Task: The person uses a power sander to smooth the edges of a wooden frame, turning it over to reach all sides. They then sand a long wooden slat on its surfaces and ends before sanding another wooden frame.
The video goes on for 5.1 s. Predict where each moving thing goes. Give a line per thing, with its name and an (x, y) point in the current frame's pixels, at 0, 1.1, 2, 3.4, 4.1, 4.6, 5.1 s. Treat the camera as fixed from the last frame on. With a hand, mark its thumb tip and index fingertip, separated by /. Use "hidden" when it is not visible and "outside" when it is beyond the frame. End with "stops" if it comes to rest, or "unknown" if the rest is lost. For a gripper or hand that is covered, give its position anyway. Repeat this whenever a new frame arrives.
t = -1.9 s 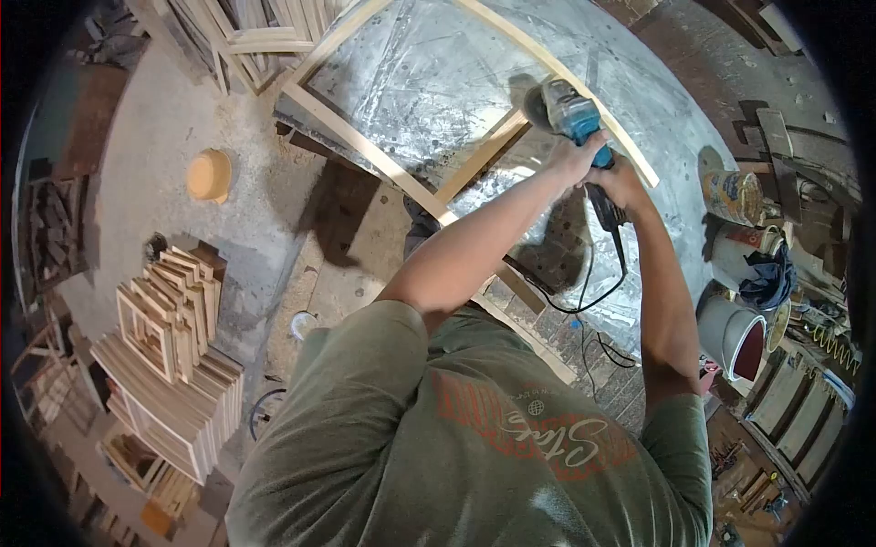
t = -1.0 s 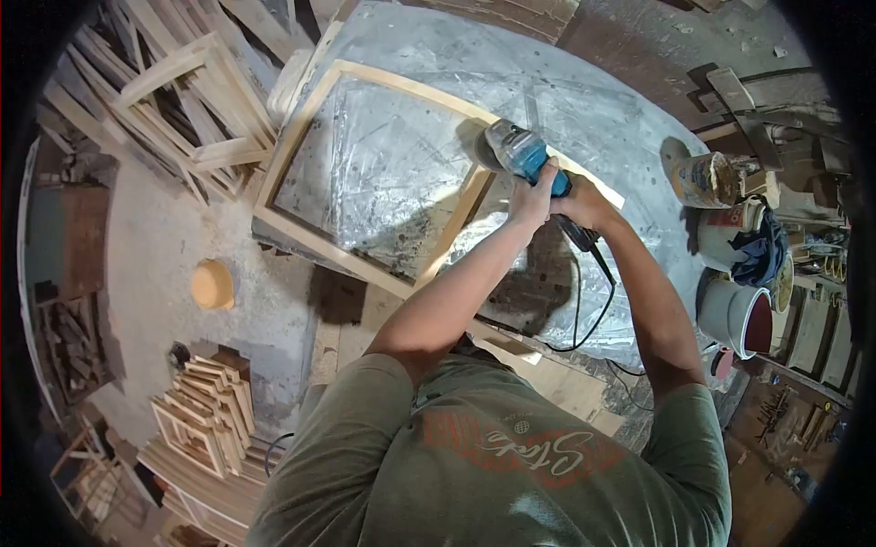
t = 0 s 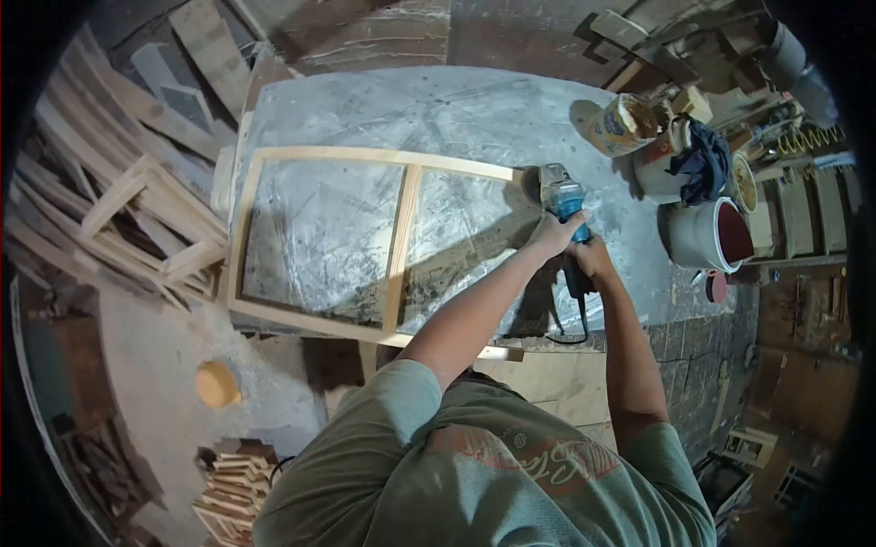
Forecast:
blue corded power sander: (564, 201) (485, 173) (256, 147) (243, 225) (239, 245) (240, 189) (249, 192)
left hand: (584, 210)/(569, 212) (504, 182)/(494, 190) (263, 139)/(279, 156) (251, 214)/(267, 213) (236, 235)/(253, 241) (244, 181)/(267, 188) (249, 182)/(267, 187)
right hand: (561, 243)/(565, 241) (478, 219)/(492, 218) (273, 176)/(284, 172) (256, 249)/(266, 229) (260, 258)/(267, 239) (258, 216)/(270, 199) (268, 213)/(277, 194)

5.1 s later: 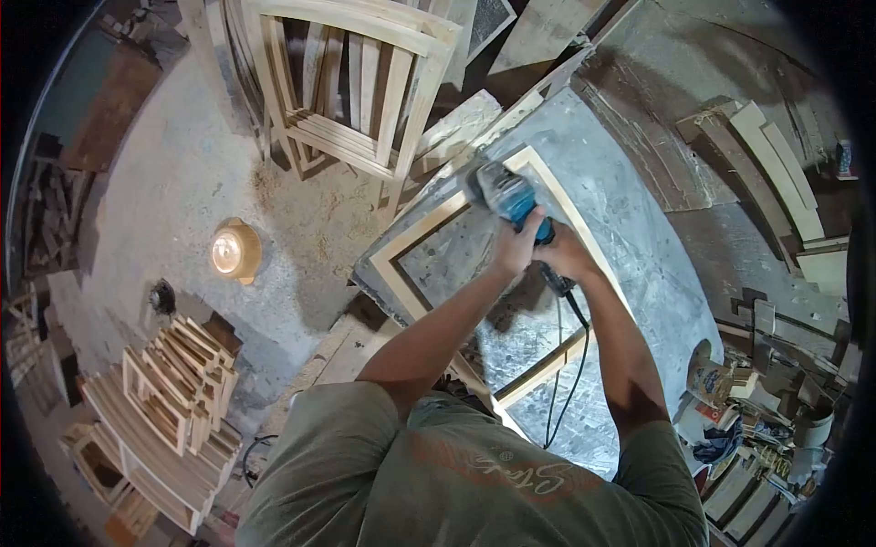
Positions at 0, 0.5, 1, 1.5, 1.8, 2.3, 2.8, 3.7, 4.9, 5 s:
blue corded power sander: (516, 202) (570, 185) (604, 264) (631, 338) (640, 374) (652, 411) (630, 347) (630, 369) (624, 508) (625, 522)
light wooden frame with crossbar: (550, 364) (550, 364) (550, 364) (550, 364) (550, 364) (550, 364) (550, 364) (550, 364) (550, 364) (552, 339)
left hand: (538, 209)/(528, 212) (588, 197)/(563, 200) (619, 282)/(597, 270) (641, 360)/(618, 337) (646, 394)/(624, 369) (652, 429)/(634, 403) (641, 369)/(618, 350) (643, 380)/(621, 384) (494, 429)/(510, 397) (467, 397)/(487, 378)
right hand: (526, 255)/(534, 233) (566, 233)/(572, 223) (593, 307)/(599, 297) (610, 372)/(615, 365) (617, 400)/(620, 394) (631, 428)/(627, 426) (609, 383)/(616, 372) (613, 407)/(612, 402) (604, 514)/(616, 501) (608, 525)/(616, 515)

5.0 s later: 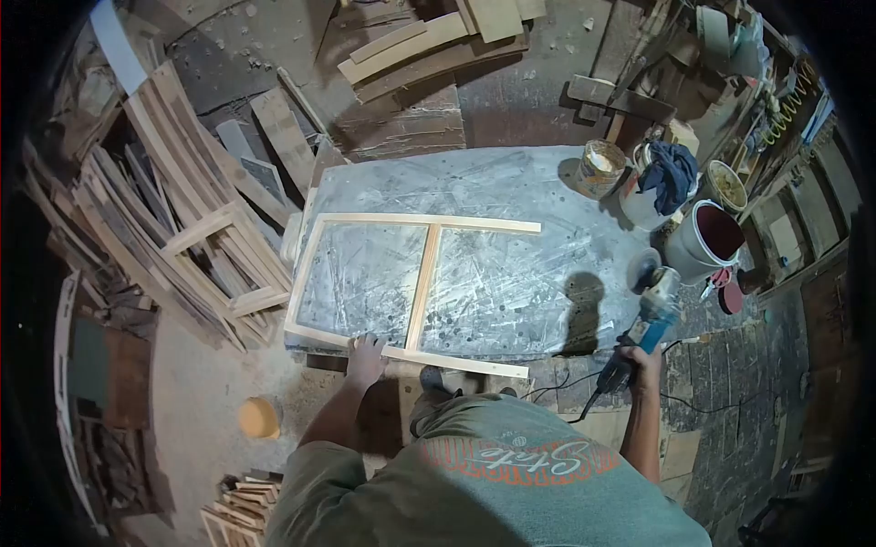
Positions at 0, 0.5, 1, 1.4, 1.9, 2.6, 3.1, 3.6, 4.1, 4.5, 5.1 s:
blue corded power sander: (650, 328) (675, 342) (571, 304) (513, 285) (554, 275) (492, 281) (492, 284) (578, 278) (518, 284) (600, 274) (573, 294)
light wooden frame with crossbar: (423, 286) (439, 250) (438, 250) (440, 248) (440, 244) (442, 243) (442, 243) (440, 241) (440, 243) stops
left hand: (385, 363)/(382, 339) (374, 272)/(354, 249) (401, 234)/(367, 225) (401, 223)/(370, 208) (402, 215)/(371, 204) (401, 213)/(371, 203) (401, 213)/(374, 199) (400, 209)/(369, 203) (401, 212)/(369, 206) (400, 213)/(367, 204) (401, 227)/(365, 217)
right hand: (628, 350)/(632, 335) (654, 350)/(664, 334) (553, 322)/(564, 306) (506, 309)/(524, 291) (539, 297)/(557, 287) (482, 304)/(505, 291) (485, 307)/(508, 293) (561, 296)/(577, 290) (510, 307)/(533, 294) (588, 294)/(602, 288) (560, 316)/(578, 300)

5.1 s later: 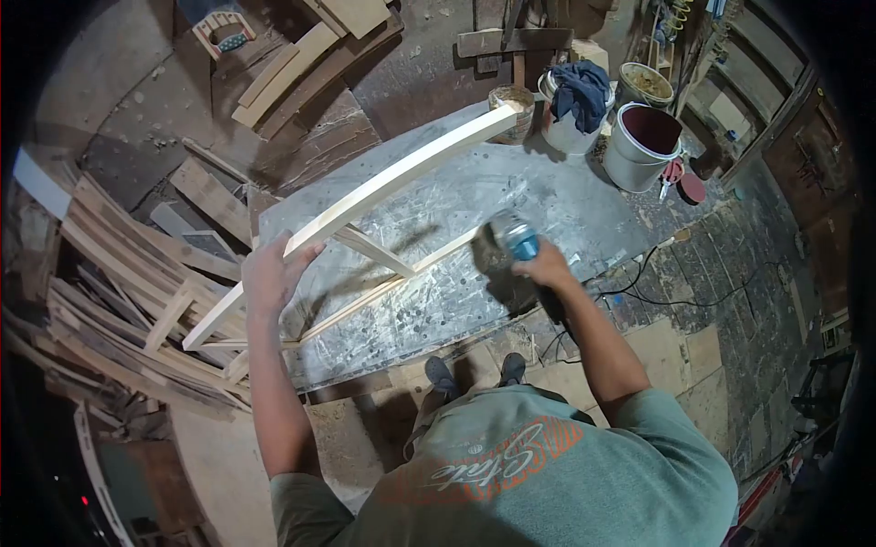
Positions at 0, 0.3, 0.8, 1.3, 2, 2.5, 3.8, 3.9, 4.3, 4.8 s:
blue corded power sander: (521, 243) (466, 252) (577, 226) (543, 296) (396, 335) (472, 267) (382, 343) (382, 344) (399, 337) (407, 327)
light wooden frame with crossbar: (374, 250) (372, 249) (366, 246) (448, 208) (373, 245) (363, 243) (322, 281) stops
left hand: (319, 246)/(288, 250) (319, 243)/(287, 248) (313, 235)/(292, 228) (424, 177)/(397, 171) (280, 319)/(269, 316) stops
right hand: (516, 269)/(530, 247) (471, 280)/(484, 253) (565, 246)/(572, 236) (538, 320)/(540, 303) (406, 356)/(413, 312) (470, 294)/(488, 259) (389, 367)/(398, 331) (389, 367)/(398, 330) (402, 362)/(417, 316) (406, 353)/(425, 313)

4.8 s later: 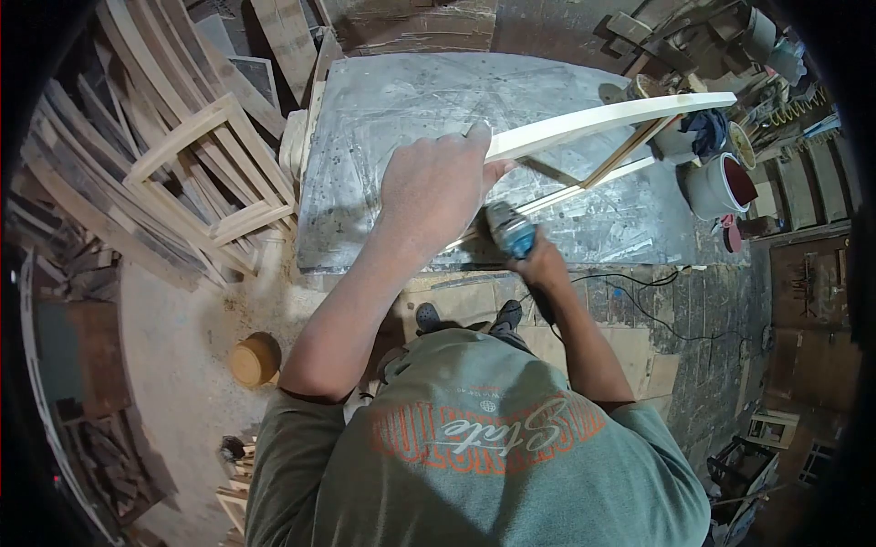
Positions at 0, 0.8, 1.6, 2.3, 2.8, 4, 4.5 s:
blue corded power sander: (517, 237) (562, 221) (552, 216) (616, 300) (667, 338) (595, 430) (579, 441)
light wooden frame with crossbar: (621, 153) (628, 144) (648, 155) (647, 166) (675, 230) (651, 296) (649, 297)
left hand: (513, 167)/(468, 158) (507, 162)/(467, 154) (494, 165)/(463, 145) (474, 183)/(454, 176) (515, 285)/(498, 283) (510, 338)/(515, 325) (521, 362)/(518, 328)
right hand: (511, 264)/(538, 230) (554, 244)/(577, 215) (544, 245)/(570, 216) (601, 320)/(613, 301) (654, 350)/(662, 332) (584, 464)/(620, 393) (575, 470)/(598, 407)

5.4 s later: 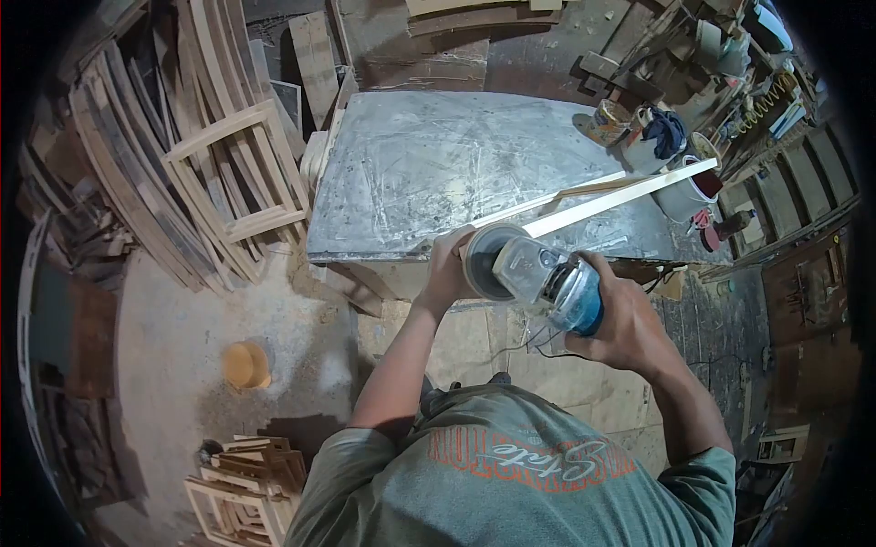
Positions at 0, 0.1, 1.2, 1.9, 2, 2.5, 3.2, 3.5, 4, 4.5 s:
blue corded power sander: (574, 295) (594, 287) (608, 253) (699, 216) (711, 209) (684, 314) (688, 342) (685, 333) (593, 289) (599, 270)
light wooden frame with crossbar: (595, 196) (599, 193) (611, 193) (608, 188) (620, 181) (650, 183) (643, 259) (590, 285) (530, 280) (544, 275)
left hand: (498, 259)/(487, 243) (490, 256)/(478, 247) (483, 248)/(471, 246) (491, 241)/(474, 241) (488, 236)/(473, 234) (507, 212)/(503, 153) (575, 248)/(537, 235) (521, 294)/(496, 289) (488, 296)/(468, 290) (488, 299)/(470, 295)
right hand: (578, 339)/(583, 260) (592, 332)/(601, 256) (620, 305)/(627, 236) (689, 245)/(695, 207) (698, 236)/(703, 208) (673, 326)/(677, 314) (680, 350)/(681, 346) (677, 340)/(680, 335) (591, 313)/(604, 283) (600, 292)/(613, 263)

